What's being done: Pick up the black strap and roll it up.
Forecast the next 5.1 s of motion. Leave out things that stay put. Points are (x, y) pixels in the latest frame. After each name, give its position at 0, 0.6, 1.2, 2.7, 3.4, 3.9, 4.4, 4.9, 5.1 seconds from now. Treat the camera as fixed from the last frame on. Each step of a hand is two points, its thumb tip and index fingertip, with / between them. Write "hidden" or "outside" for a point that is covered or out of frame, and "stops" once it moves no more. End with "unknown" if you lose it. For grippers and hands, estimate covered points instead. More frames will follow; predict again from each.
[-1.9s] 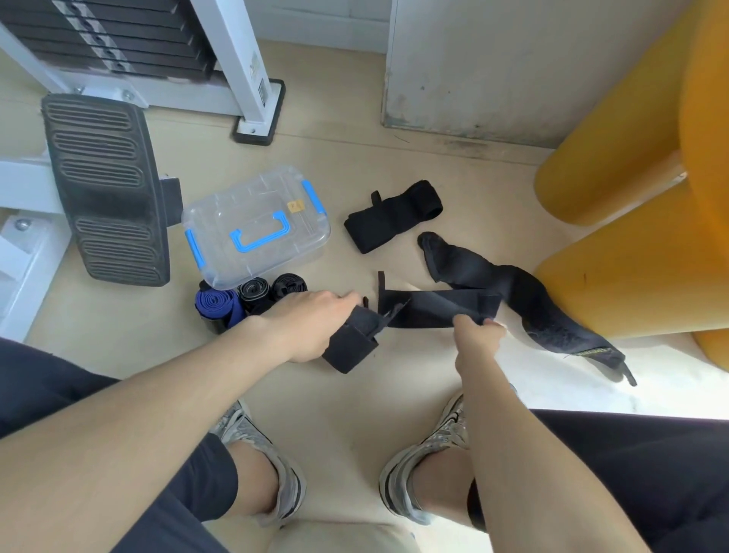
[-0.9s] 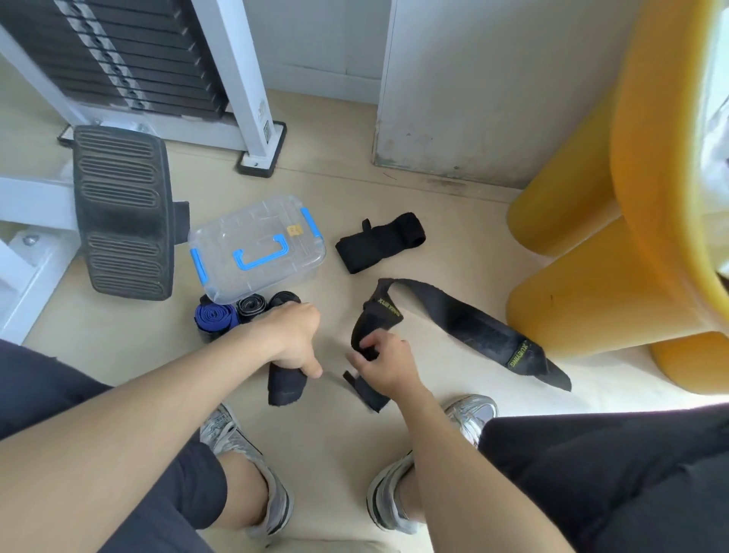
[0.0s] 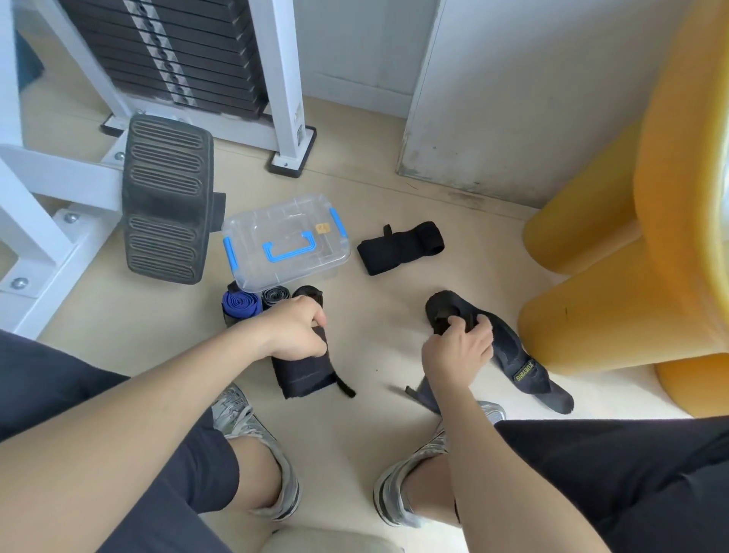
black XTEP wrist wrap: (304, 373) (297, 369) (312, 347) (320, 213) (331, 169) (284, 193) (372, 132) (401, 143) (389, 157)
black XTEP wrist wrap: (401, 247) (401, 247) (400, 242) (444, 173) (454, 137) (478, 96) (439, 192) (452, 194) (448, 172)
black strap with yellow label: (509, 351) (490, 324) stops
left hand: (316, 347)/(325, 322) (322, 345)/(308, 350) (320, 315)/(319, 323) (426, 125)/(415, 141) (419, 59)/(426, 68) (369, 134)/(319, 123) (404, 27)/(406, 11) (408, 37)/(405, 67) (395, 66)/(393, 84)
right hand: (447, 345)/(452, 327) (378, 294)/(374, 288) (368, 255)/(371, 255) (499, 127)/(463, 90) (526, 94)/(489, 69) outside (453, 135)/(453, 145) (470, 86)/(495, 84) (456, 88)/(484, 88)

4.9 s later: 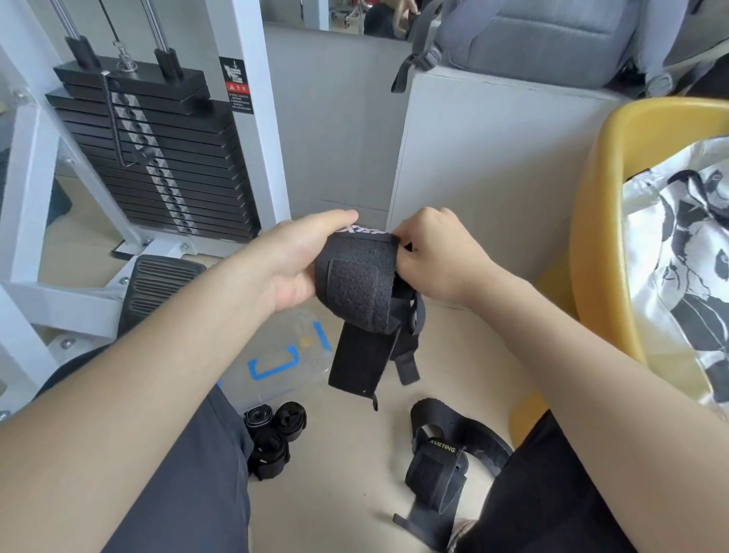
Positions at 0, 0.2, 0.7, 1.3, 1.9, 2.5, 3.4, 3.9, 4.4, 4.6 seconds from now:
black XTEP wrist wrap: (359, 296) (350, 307) (345, 304) (379, 321) (371, 312) (403, 322) (411, 334) (427, 324) (420, 262) (414, 265)
black XTEP wrist wrap: (410, 331) (404, 313) (387, 349) (406, 248) (398, 252) (365, 338) (356, 366) (340, 347) (367, 404) (362, 427)
left hand: (358, 221)/(360, 235) (350, 239)/(352, 247) (349, 250)/(360, 253) (370, 250)/(376, 251) (358, 237)/(360, 251) (356, 272)/(401, 224) (347, 278)/(348, 293) (336, 274)/(363, 286) (377, 336)/(374, 342) (379, 371)/(377, 377)
right hand: (411, 252)/(428, 255) (400, 253)/(419, 258) (413, 265)/(396, 249) (408, 253)/(388, 229) (397, 248)/(381, 236) (402, 242)/(414, 228) (373, 264)/(395, 266) (388, 278)/(389, 287) (432, 244)/(415, 225) (424, 268)/(411, 232)

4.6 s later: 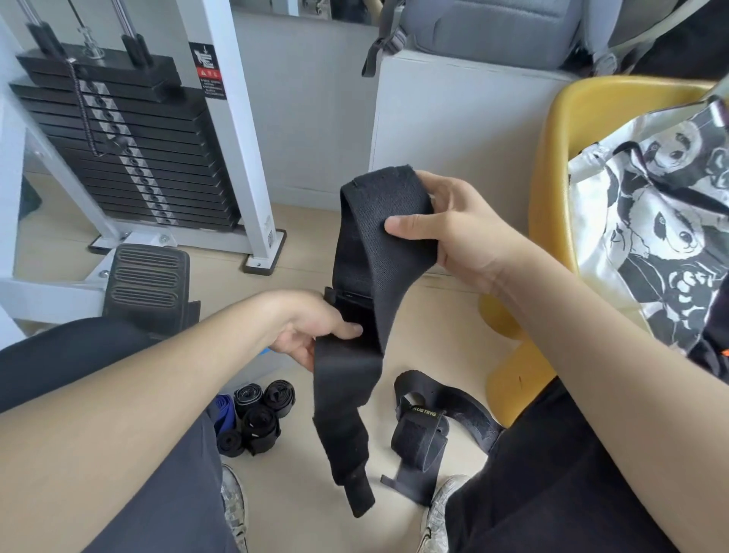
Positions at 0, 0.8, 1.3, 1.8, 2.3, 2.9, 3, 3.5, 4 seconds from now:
black XTEP wrist wrap: (385, 234) (369, 292) (347, 252) (351, 236) (363, 247) (350, 259) (347, 262) (358, 276) (358, 267)
black XTEP wrist wrap: (345, 388) (335, 429) (336, 423) (333, 413) (339, 414) (336, 418) (335, 418) (339, 408) (340, 396)
left hand: (359, 336)/(357, 342) (369, 322)/(365, 315) (340, 209)/(321, 205) (352, 236)/(365, 196) (356, 199)/(365, 199) (348, 214)/(355, 205) (350, 215)/(355, 212) (363, 229)/(363, 251) (374, 232)/(364, 231)
right hand: (392, 232)/(380, 201) (374, 252)/(368, 257) (366, 257)/(359, 247) (379, 223)/(378, 185) (386, 186)/(374, 172) (375, 216)/(367, 199) (374, 223)/(365, 212) (389, 243)/(378, 234) (383, 236)/(382, 233)

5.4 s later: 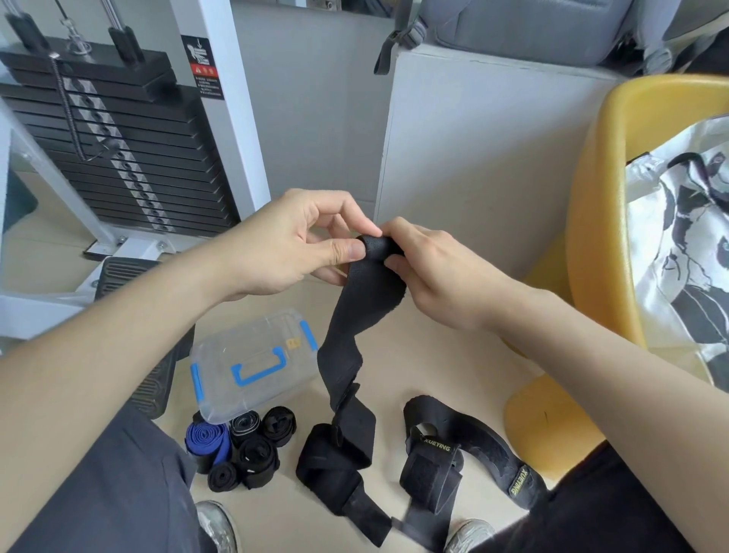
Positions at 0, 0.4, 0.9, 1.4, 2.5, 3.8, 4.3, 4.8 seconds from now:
black XTEP wrist wrap: (367, 291) (374, 292) (379, 270) (383, 277) (358, 285) (362, 292) (371, 290) (357, 296)
left hand: (357, 248)/(372, 239) (366, 286)/(383, 262) (366, 282)/(388, 233) (362, 294)/(393, 248) (362, 257)/(363, 232) (381, 272)/(379, 272) (384, 291)/(378, 280) (356, 285)/(374, 273)
right hand: (396, 258)/(385, 251) (407, 269)/(370, 216) (398, 254)/(410, 231) (410, 244)/(405, 246) (387, 256)/(382, 250) (386, 265)/(395, 285) (394, 295)/(408, 273) (378, 292)/(389, 297)

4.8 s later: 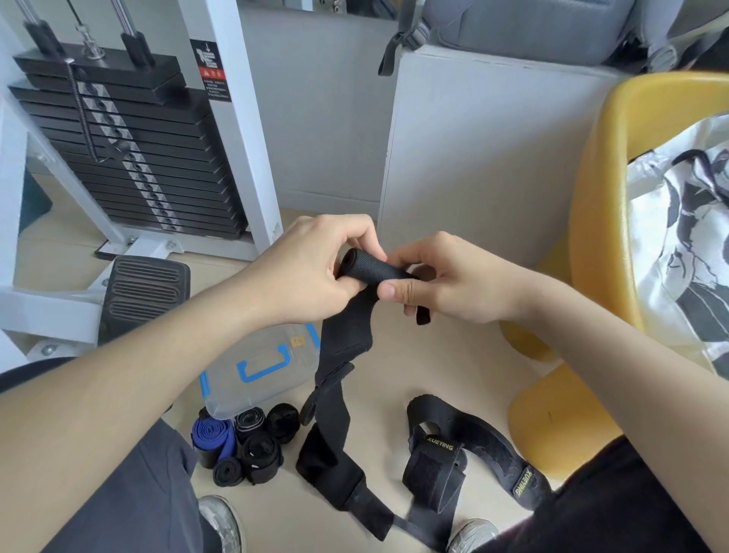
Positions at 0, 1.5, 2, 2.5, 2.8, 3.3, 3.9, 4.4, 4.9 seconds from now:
black XTEP wrist wrap: (359, 291) (384, 300) (372, 286) (376, 274) (379, 260) (385, 266) (389, 239) (390, 226) (405, 236)
black XTEP wrist wrap: (334, 447) (356, 441) (339, 430) (344, 407) (346, 394) (354, 389) (378, 352) (372, 349) (379, 345)
left hand: (357, 280)/(375, 269) (388, 288)/(393, 262) (370, 291)/(379, 244) (381, 277)/(386, 242) (392, 273)/(370, 259) (389, 285)/(394, 244) (389, 301)/(390, 238) (395, 269)/(406, 256) (404, 219)/(416, 246)
right hand: (379, 287)/(390, 292) (396, 300)/(411, 270) (386, 270)/(409, 293) (396, 270)/(402, 275) (400, 268)/(403, 257) (404, 235)/(403, 266) (410, 230)/(411, 226) (402, 235)/(406, 220) (414, 261)/(409, 217)

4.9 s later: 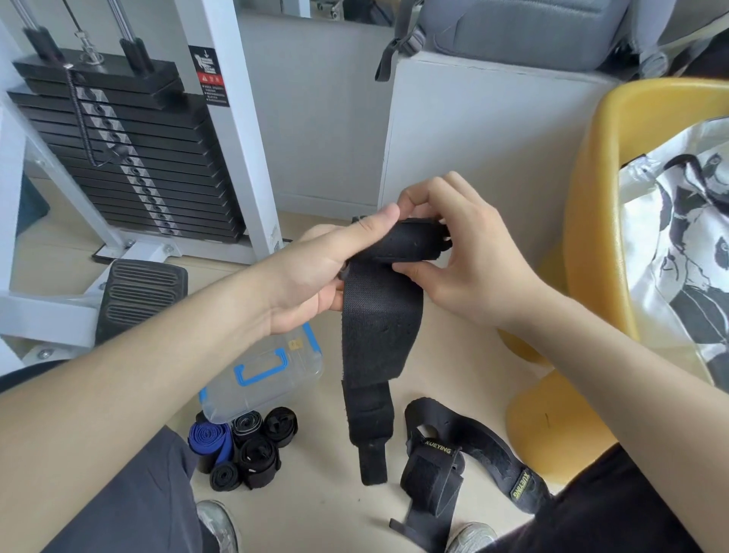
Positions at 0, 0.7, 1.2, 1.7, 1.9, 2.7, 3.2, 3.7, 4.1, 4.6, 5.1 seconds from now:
black XTEP wrist wrap: (401, 239) (384, 257) (389, 256) (385, 246) (384, 243) hidden hidden hidden hidden hidden hidden
black XTEP wrist wrap: (376, 348) (363, 344) (388, 354) (359, 320) (372, 326) (381, 306) (404, 294) (423, 336) (409, 312) (391, 293) (379, 297)
left hand: (399, 223)/(412, 249) (382, 290)/(403, 268) (404, 251)/(398, 261) (383, 217)/(382, 239) (388, 248)/(387, 231) (407, 235)/(385, 253) (404, 305)/(390, 241) (387, 357)/(413, 271) (381, 335)/(394, 224) (385, 236)/(399, 201) (392, 273)/(391, 204)
right hand: (410, 264)/(405, 221) (396, 271)/(399, 268) (407, 260)/(407, 245) (398, 251)/(395, 240) (394, 273)/(400, 233) (401, 255)/(390, 239) (401, 221)/(397, 249) (379, 261)/(386, 256) (390, 249)/(379, 275) (402, 238)/(384, 239) (393, 235)/(390, 223)

